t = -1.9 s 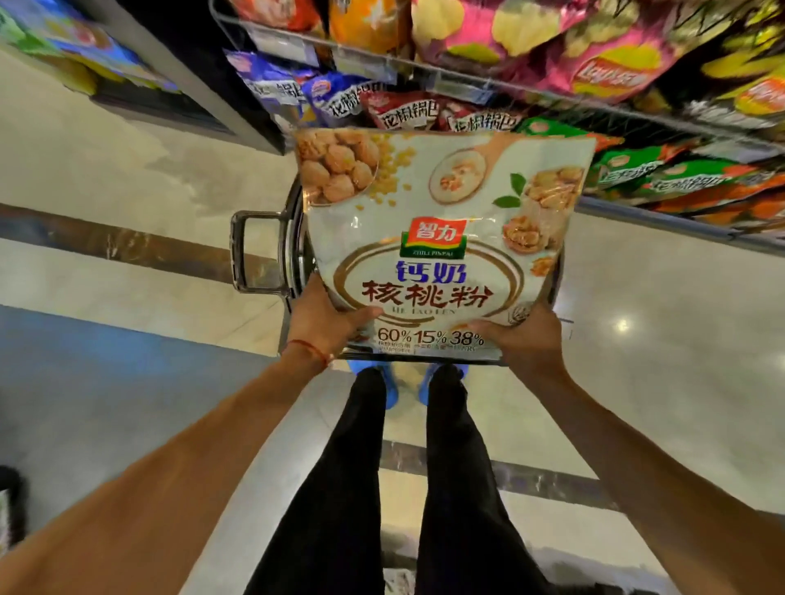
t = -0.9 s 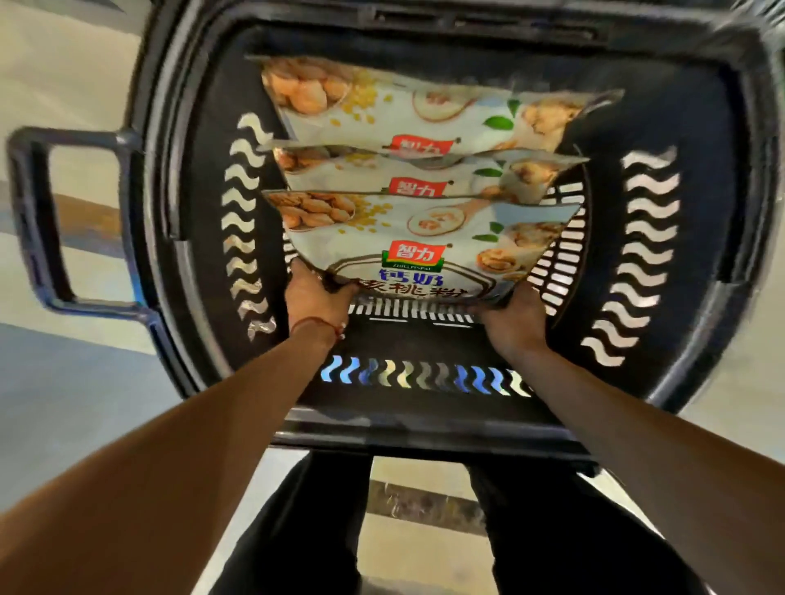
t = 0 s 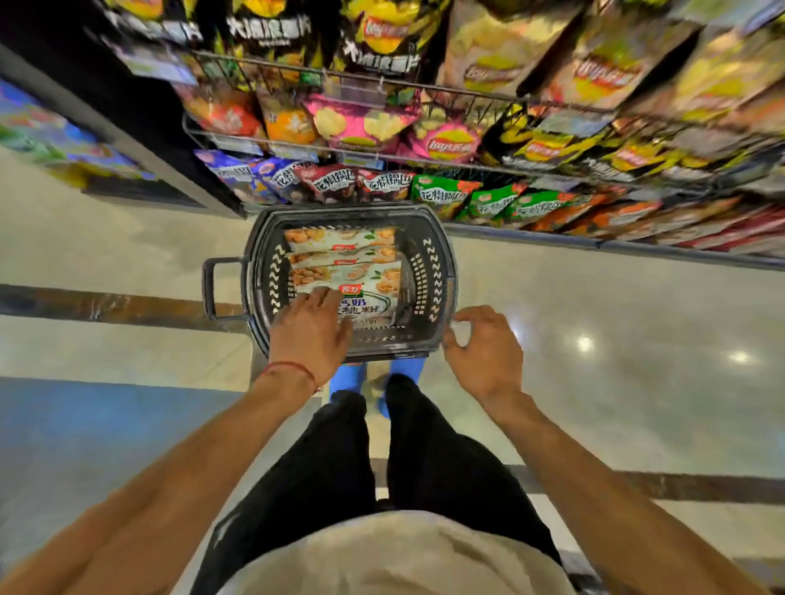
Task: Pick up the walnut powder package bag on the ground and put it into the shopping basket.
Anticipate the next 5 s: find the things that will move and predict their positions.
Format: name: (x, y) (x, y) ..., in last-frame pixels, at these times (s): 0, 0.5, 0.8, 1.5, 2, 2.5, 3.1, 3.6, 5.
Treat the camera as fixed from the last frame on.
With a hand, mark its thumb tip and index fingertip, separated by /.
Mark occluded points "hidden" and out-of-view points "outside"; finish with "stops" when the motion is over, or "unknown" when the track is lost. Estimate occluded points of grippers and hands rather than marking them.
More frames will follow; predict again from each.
left hand: (346, 320)/(338, 300) (440, 342)/(428, 310) (579, 384)/(573, 349) outside outside outside outside outside outside
right hand: (449, 330)/(455, 320) (532, 403)/(542, 393) (642, 472)/(643, 462) outside outside outside outside outside outside

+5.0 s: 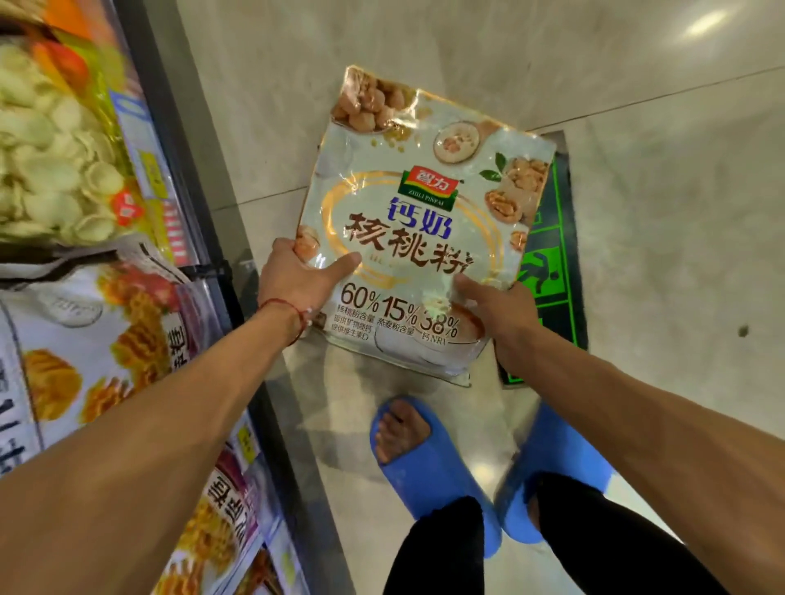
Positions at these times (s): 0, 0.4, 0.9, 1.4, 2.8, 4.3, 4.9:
white walnut powder bag: (421, 227) (510, 281) hidden hidden hidden hidden hidden
left hand: (362, 253)/(311, 252) (414, 382)/(343, 359) unknown
right hand: (454, 282)/(463, 275) (591, 405)/(597, 365) unknown

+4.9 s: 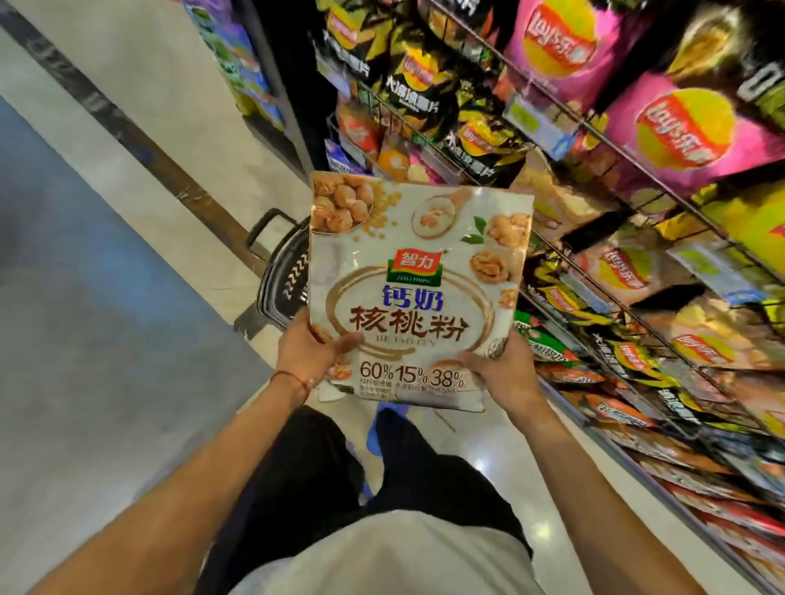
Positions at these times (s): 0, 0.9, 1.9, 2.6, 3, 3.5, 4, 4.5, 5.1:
white walnut powder bag: (415, 294) (361, 288) (363, 308) (351, 300) (351, 300) (351, 300) (351, 300) hidden hidden
left hand: (363, 337)/(334, 316) (296, 286)/(285, 269) (319, 305)/(310, 287) (322, 290)/(324, 273) (333, 319)/(346, 294) (403, 405)/(427, 368) outside outside outside
right hand: (461, 362)/(471, 332) (346, 324)/(374, 312) (360, 333)/(383, 328) (380, 330)/(395, 327) (358, 368)/(380, 375) (396, 472)/(416, 485) outside outside outside

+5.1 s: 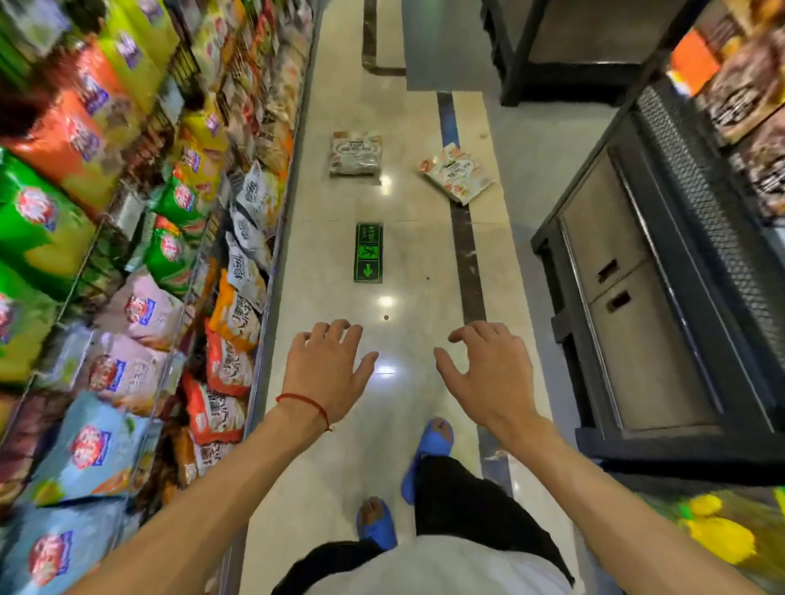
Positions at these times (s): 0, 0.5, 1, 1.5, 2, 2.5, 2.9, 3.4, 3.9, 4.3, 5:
white walnut powder bag: (456, 174) (456, 174) (456, 174) (456, 174) (456, 174) (456, 174) (456, 174) (452, 171) (457, 153) (454, 102) (429, 56)
left hand: (372, 351)/(356, 330) (428, 191)/(410, 188) (456, 108)/(444, 108) (464, 41)/(451, 48) (486, 21)/(472, 34) (470, 82)/(460, 87) (459, 142)/(447, 149) (455, 178)/(444, 189) (456, 153)/(443, 168) (452, 98)/(435, 119) (436, 66)/(428, 76)
right hand: (440, 349)/(453, 342) (478, 191)/(485, 194) (498, 85)/(505, 94) (503, 29)/(508, 37) (518, 19)/(519, 30) (501, 75)/(502, 82) (481, 135)/(484, 139) (472, 164)/(479, 172) (478, 152)/(481, 157) (479, 102)/(483, 107) (458, 41)/(455, 48)

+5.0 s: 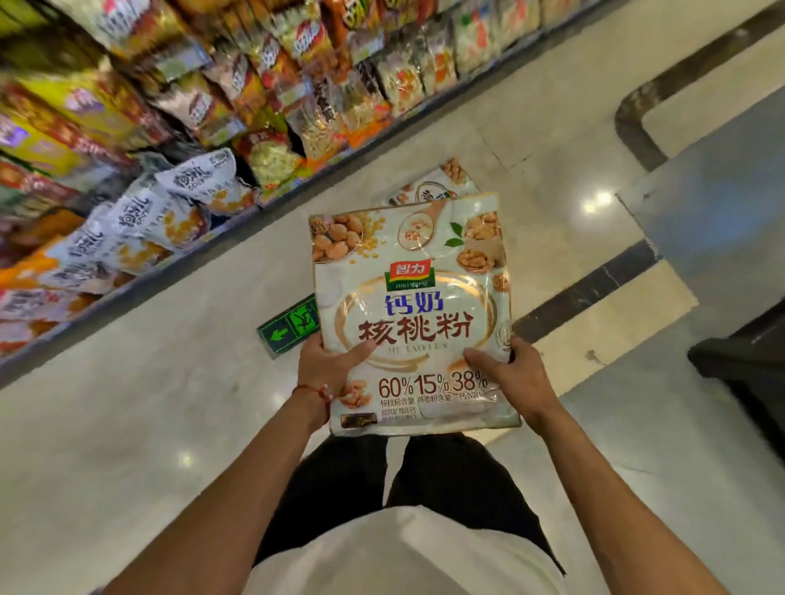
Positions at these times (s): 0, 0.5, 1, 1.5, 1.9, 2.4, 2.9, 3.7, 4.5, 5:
white walnut powder bag: (413, 313) (293, 358) (98, 449) outside outside outside outside outside outside outside
left hand: (372, 351)/(356, 341) (247, 437)/(222, 436) (24, 574)/(17, 584) outside outside outside outside outside outside outside
right hand: (466, 356)/(475, 346) (351, 378)/(350, 358) (98, 475)/(102, 453) outside outside outside outside outside outside outside

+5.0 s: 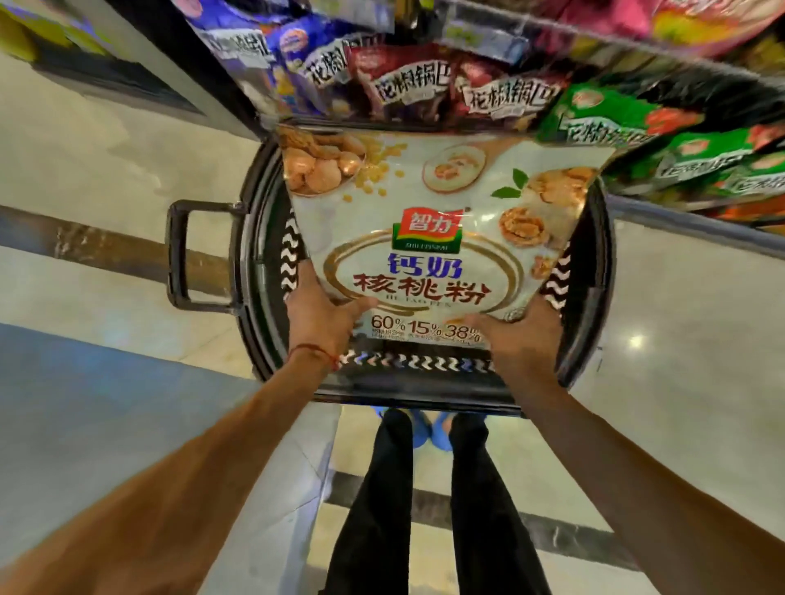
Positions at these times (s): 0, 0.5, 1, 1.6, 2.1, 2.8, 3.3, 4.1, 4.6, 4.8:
white walnut powder bag: (429, 243) (415, 270) (397, 253) (397, 253) (397, 253) (397, 253) hidden hidden hidden hidden
left hand: (374, 300)/(333, 266) (370, 322)/(327, 289) (385, 359)/(346, 304) outside unknown
right hand: (462, 315)/(488, 290) (451, 329)/(478, 304) (536, 365)/(546, 350) outside unknown

